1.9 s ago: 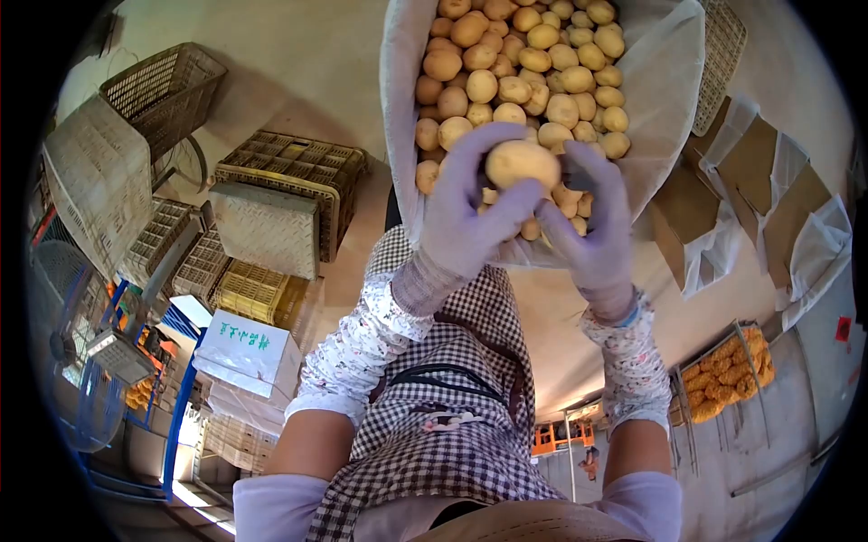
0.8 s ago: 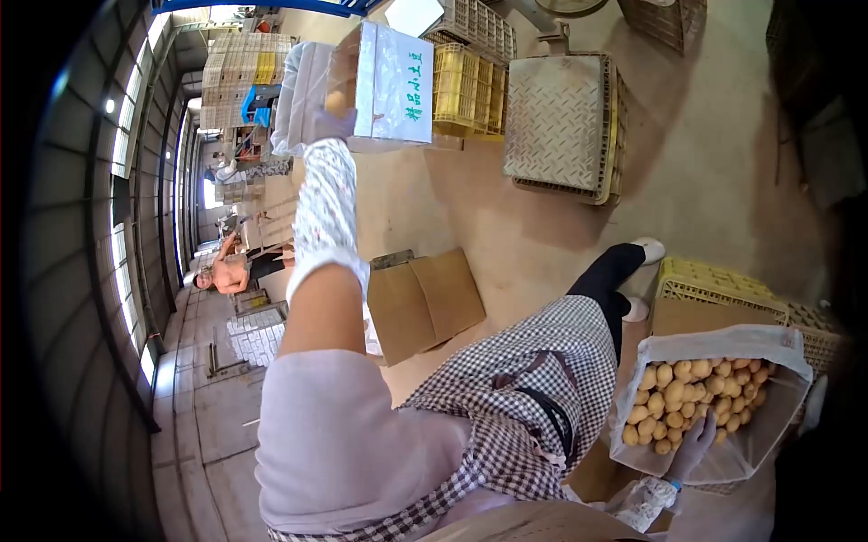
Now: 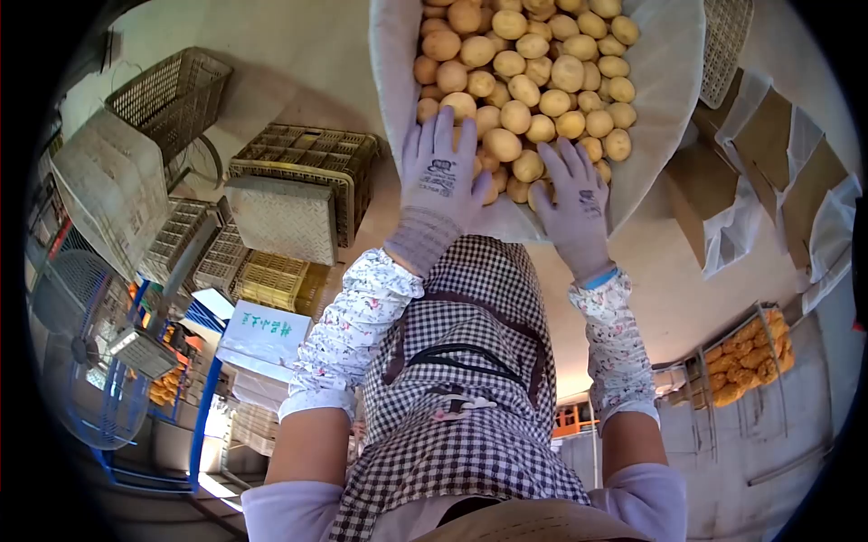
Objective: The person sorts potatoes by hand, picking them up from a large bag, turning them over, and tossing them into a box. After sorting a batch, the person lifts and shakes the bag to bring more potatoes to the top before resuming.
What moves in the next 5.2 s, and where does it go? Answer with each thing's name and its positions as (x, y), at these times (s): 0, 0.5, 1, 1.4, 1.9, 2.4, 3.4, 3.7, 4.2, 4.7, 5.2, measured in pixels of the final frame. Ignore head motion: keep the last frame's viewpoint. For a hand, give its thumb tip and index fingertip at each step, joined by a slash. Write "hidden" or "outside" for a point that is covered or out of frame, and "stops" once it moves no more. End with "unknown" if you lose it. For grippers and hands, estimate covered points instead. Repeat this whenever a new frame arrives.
yellow potato: (567, 73) (567, 73) (567, 91) (566, 114) hidden hidden hidden hidden hidden hidden hidden
yellow potato: hidden hidden hidden hidden (473, 173) (486, 182) (485, 192) (468, 171) (508, 154) (513, 120) (485, 154)
yellow potato: hidden hidden hidden hidden hidden hidden hidden hidden hidden (606, 73) (570, 90)
left hand: (486, 177)/(482, 124) (493, 171)/(488, 118) (494, 174)/(486, 131) (496, 185)/(495, 149) (476, 151)/(483, 138) (492, 183)/(489, 158) (475, 222)/(496, 141) (445, 174)/(482, 141) (522, 163)/(515, 133) (530, 140)/(511, 97) (516, 123)/(520, 84)
right hand: (536, 186)/(547, 150) (527, 165)/(542, 117) (512, 99)/(523, 69) (546, 138)/(591, 98) (594, 132)/(612, 116) (607, 136)/(620, 121) (632, 13)/outside (629, 40)/(628, 13) (561, 21)/outside (611, 107)/(614, 28) (545, 130)/(590, 51)

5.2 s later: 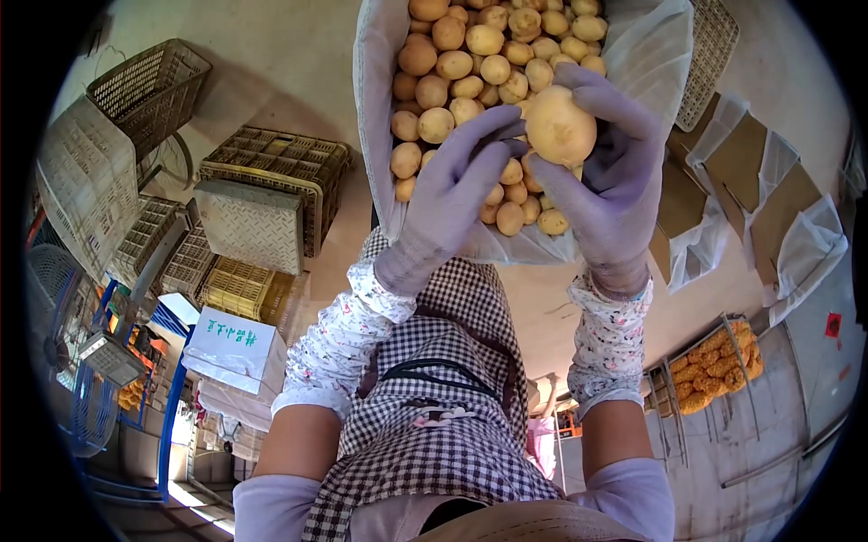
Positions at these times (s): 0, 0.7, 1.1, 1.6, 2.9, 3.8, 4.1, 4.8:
yellow potato: (464, 176) (425, 218) (449, 245) hidden hidden hidden hidden (384, 279)
yellow potato: hidden hidden hidden hidden hidden (476, 192) (465, 206) (383, 243)
left hand: (501, 151)/(506, 111) (448, 216)/(452, 218) (462, 246)/(468, 231) (452, 228)/(458, 217) (398, 225)/(403, 215) (425, 222)/(426, 212) (428, 225)/(429, 212) (385, 242)/(401, 225)
right hand: (531, 163)/(584, 89) (555, 4)/outside (487, 192)/(460, 159) (534, 69)/(515, 41) (568, 37)/(554, 19) (473, 220)/(480, 154) (457, 235)/(468, 173) (418, 213)/(409, 170)

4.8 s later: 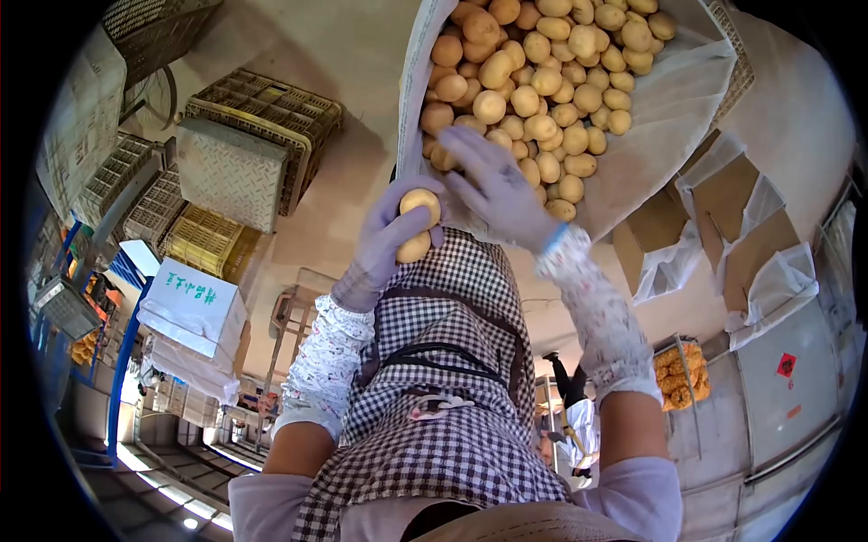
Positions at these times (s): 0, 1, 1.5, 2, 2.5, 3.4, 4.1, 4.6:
yellow potato: (414, 247) (430, 232) (429, 233) hidden hidden hidden (343, 266) (199, 382)
yellow potato: (419, 207) (448, 213) (446, 213) (455, 214) (453, 223) (454, 215) (336, 226) (189, 378)
left hand: (425, 206)/(440, 191) (459, 225)/(461, 196) (458, 222)/(458, 193) (466, 223)/(468, 195) (464, 235)/(467, 205) (460, 225)/(465, 198) (328, 246)/(340, 198) (196, 374)/(195, 383)
right hand: (457, 182)/(458, 134) (556, 143)/(538, 126) (509, 201)/(486, 187) (505, 139)/(497, 117) (565, 81)/(547, 36) (641, 60)/(635, 35) (515, 213)/(513, 201) (514, 202)/(514, 192)

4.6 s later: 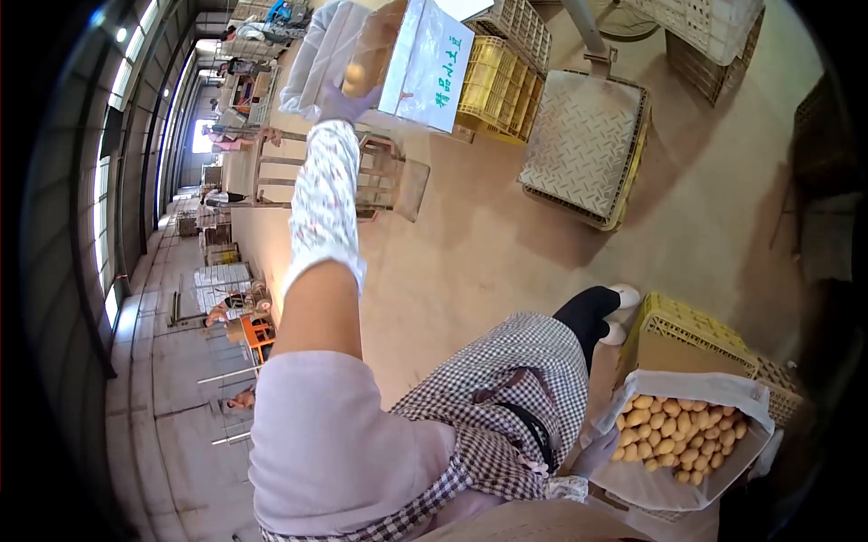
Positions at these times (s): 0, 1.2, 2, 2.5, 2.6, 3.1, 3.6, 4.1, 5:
left hand: (364, 87)/(347, 82) (681, 417)/(703, 394) (691, 425)/(696, 409) (610, 462)/(632, 452) (624, 447)/(647, 428) (651, 413)/(660, 394) (714, 449)/(702, 444) (664, 392)/(657, 367) (672, 376)/(653, 337)
right hand: (615, 429)/(612, 422) (661, 443)/(663, 439) (659, 433)/(667, 435) (616, 465)/(623, 459) (608, 466)/(615, 460) (617, 452)/(622, 456) (669, 468)/(677, 475) (630, 448)/(629, 446) (647, 423)/(632, 410)

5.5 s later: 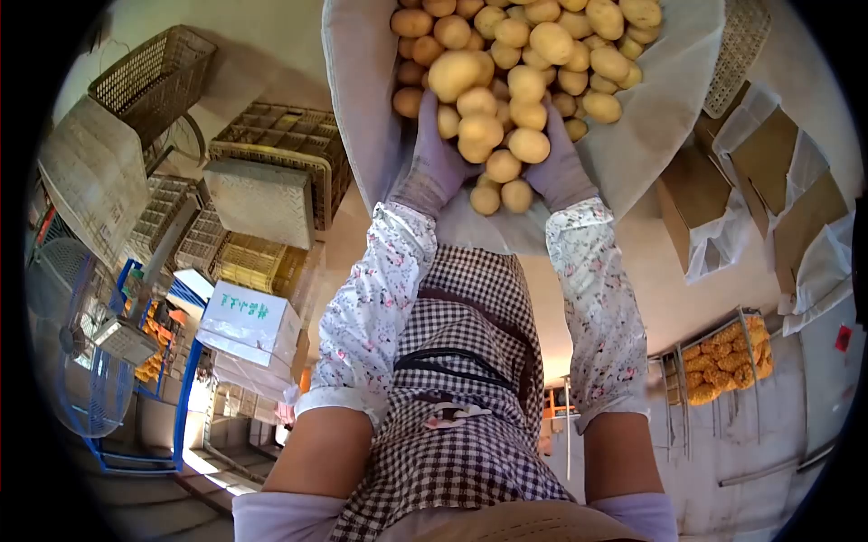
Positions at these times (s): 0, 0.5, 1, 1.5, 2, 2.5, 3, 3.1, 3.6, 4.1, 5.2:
left hand: (489, 143)/(454, 89) (378, 33)/(451, 24) (435, 73)/(398, 72) (437, 82)/(418, 87) (442, 63)/(482, 71) (477, 45)/(516, 39) (418, 82)/(419, 76) (427, 96)/(416, 89) (435, 100)/(427, 105) (444, 102)/(440, 106) (381, 15)/(453, 8)
right hand: (505, 145)/(532, 91) (650, 105)/(609, 69) (554, 126)/(549, 127) (560, 125)/(556, 123) (555, 123)/(540, 116) (541, 116)/(560, 84) (600, 125)/(583, 113) (580, 129)/(573, 125) (541, 109)/(568, 110) (539, 116)/(551, 123) (651, 111)/(617, 76)

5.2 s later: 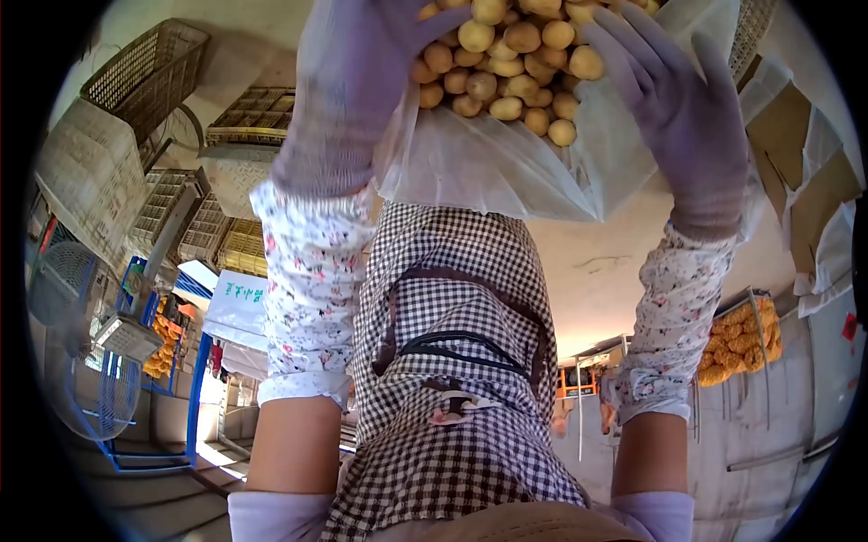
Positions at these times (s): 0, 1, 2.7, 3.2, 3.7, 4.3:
left hand: outside (480, 216)/(483, 186) unknown
right hand: (675, 63)/(636, 24) (572, 102)/(564, 84) unknown

